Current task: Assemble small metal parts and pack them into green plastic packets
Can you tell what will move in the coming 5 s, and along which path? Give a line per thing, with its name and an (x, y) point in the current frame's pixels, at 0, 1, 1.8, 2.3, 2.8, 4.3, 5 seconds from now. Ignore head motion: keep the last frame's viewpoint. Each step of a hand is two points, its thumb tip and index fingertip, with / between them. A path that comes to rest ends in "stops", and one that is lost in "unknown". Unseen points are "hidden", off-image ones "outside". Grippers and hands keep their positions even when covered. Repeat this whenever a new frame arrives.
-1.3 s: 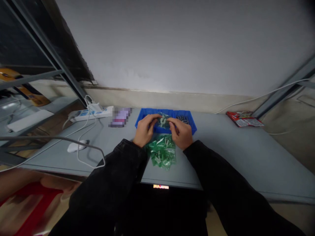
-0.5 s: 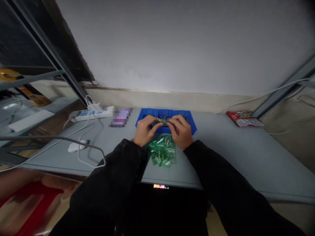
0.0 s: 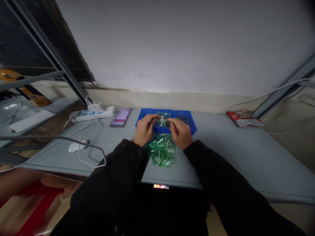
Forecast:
left hand: (156, 120)/(160, 118) (162, 123)/(160, 120) (162, 123)/(164, 121) (161, 122)/(158, 119) (159, 122)/(163, 120) (162, 127)/(161, 130) (162, 123)/(161, 124)
right hand: (172, 124)/(165, 121) (169, 124)/(167, 121) (170, 123)/(167, 122) (170, 123)/(169, 121) (173, 124)/(166, 120) (165, 127)/(165, 128) (168, 124)/(165, 124)

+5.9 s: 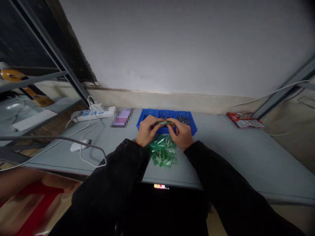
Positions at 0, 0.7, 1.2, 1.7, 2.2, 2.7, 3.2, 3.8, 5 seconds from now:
left hand: (163, 124)/(165, 121) (165, 127)/(166, 126) (167, 128)/(162, 119) (162, 124)/(165, 120) (163, 125)/(166, 123) (162, 123)/(163, 122) (166, 127)/(164, 121) (164, 125)/(160, 115) (164, 125)/(164, 122)
right hand: (170, 125)/(167, 120) (165, 127)/(165, 126) (166, 126)/(170, 131) (170, 124)/(173, 130) (172, 123)/(174, 128) (171, 123)/(171, 119) (169, 125)/(168, 126) (168, 125)/(169, 118) (169, 124)/(167, 123)

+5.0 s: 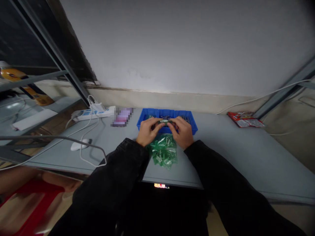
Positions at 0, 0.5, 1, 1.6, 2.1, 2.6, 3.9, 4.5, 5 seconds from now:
green plastic packet of metal parts: (164, 121) (166, 122) (166, 123) (166, 125) (166, 124) (166, 125) (150, 110) (151, 120) hidden
left hand: (165, 124)/(164, 121) (165, 124)/(165, 121) (166, 126)/(167, 123) (165, 126)/(166, 124) (165, 124)/(165, 124) (166, 126)/(163, 127) (145, 110)/(147, 109) (146, 121)/(149, 122) (153, 120)/(157, 120)
right hand: (169, 124)/(167, 123) (169, 125)/(168, 124) (169, 127)/(168, 127) (168, 127)/(169, 130) (167, 126)/(168, 129) (168, 125)/(171, 130) (176, 120)/(170, 118) (168, 130)/(162, 130) (156, 148)/(158, 139)

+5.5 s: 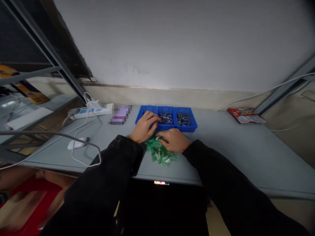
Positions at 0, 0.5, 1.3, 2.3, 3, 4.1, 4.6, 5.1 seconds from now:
green plastic packet of metal parts: (156, 141) (156, 141) (155, 141) (155, 142) (155, 140) (163, 122) stops
left hand: (158, 122)/(162, 122) (157, 122)/(162, 122) (156, 121)/(160, 122) (156, 121)/(160, 122) (156, 121)/(160, 121) (162, 125)/(158, 124) (162, 125)/(160, 123) (163, 127)/(164, 124)
right hand: (159, 140)/(157, 138) (162, 140)/(155, 137) (157, 142)/(158, 141) (158, 144)/(157, 143) (158, 137)/(159, 139) (167, 124)/(166, 124) (165, 127)/(163, 126) (167, 124)/(164, 125)

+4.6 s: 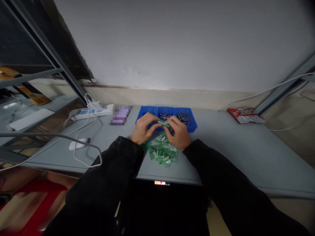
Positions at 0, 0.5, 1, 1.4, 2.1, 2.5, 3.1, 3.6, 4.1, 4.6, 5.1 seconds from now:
right hand: (165, 127)/(164, 126) (167, 125)/(164, 125) (165, 126)/(163, 126) (166, 125)/(164, 126) (165, 125)/(164, 123) (165, 125)/(165, 126) (166, 128)/(164, 127) (167, 127)/(166, 126) (169, 129)/(167, 128) (165, 127)/(170, 131) (165, 127)/(167, 130)

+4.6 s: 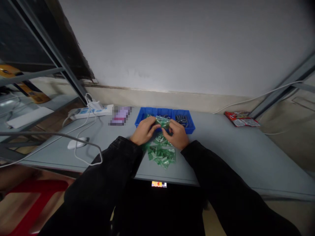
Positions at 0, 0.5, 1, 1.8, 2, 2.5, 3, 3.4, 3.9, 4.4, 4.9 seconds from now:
green plastic packet of metal parts: (163, 122) (163, 123) (163, 125) (164, 124) (164, 125) (163, 128) (169, 123) (168, 124) (164, 122) stops
left hand: (161, 125)/(156, 129) (161, 127)/(157, 129) (162, 127)/(156, 130) (160, 127)/(155, 131) (160, 127)/(155, 132) (159, 129)/(156, 133) (167, 127)/(165, 125) (165, 128)/(167, 119) (160, 121)/(164, 118) (165, 127)/(164, 124) (166, 127)/(164, 123)
right hand: (164, 128)/(169, 133) (164, 128)/(166, 132) (165, 128)/(164, 130) (165, 128)/(166, 131) (163, 129)/(166, 132) (160, 130)/(164, 135) (166, 125)/(172, 131) (168, 120)/(174, 130) (170, 127)/(167, 116) (169, 123)/(166, 126) (168, 124)/(168, 127)

